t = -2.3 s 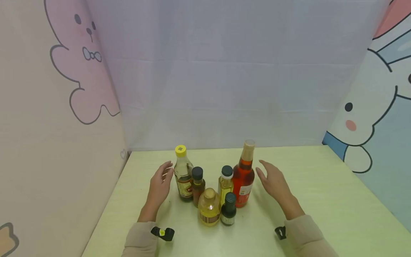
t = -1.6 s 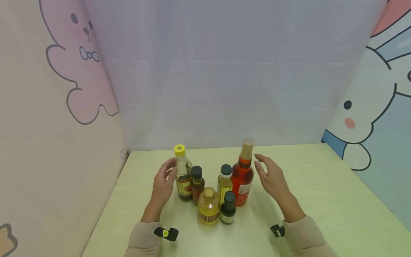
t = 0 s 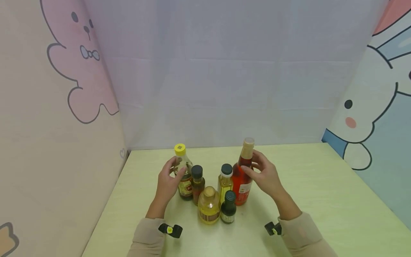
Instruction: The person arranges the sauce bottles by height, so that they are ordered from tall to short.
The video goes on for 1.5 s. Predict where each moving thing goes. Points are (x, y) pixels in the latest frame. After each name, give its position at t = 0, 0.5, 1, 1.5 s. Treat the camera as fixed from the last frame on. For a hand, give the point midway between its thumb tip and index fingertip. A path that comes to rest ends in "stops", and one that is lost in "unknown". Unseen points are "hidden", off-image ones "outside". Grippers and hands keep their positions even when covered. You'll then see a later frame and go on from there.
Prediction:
right hand: (244, 159) (243, 158) (242, 155) (239, 151)

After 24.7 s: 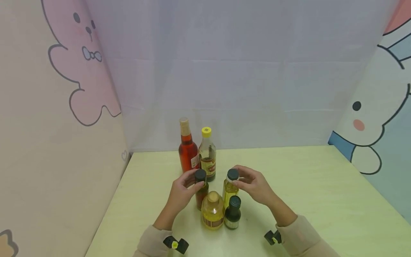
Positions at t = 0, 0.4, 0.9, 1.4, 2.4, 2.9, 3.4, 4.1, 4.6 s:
slim yellow oil bottle with dark cap: (231, 190) (231, 189) (231, 185) (230, 181) (229, 170) (228, 166) (227, 163) (224, 160) (222, 159)
right hand: (231, 176) (230, 176) (230, 170) (230, 165) (230, 152) (228, 148) (226, 145) (223, 142) (221, 141)

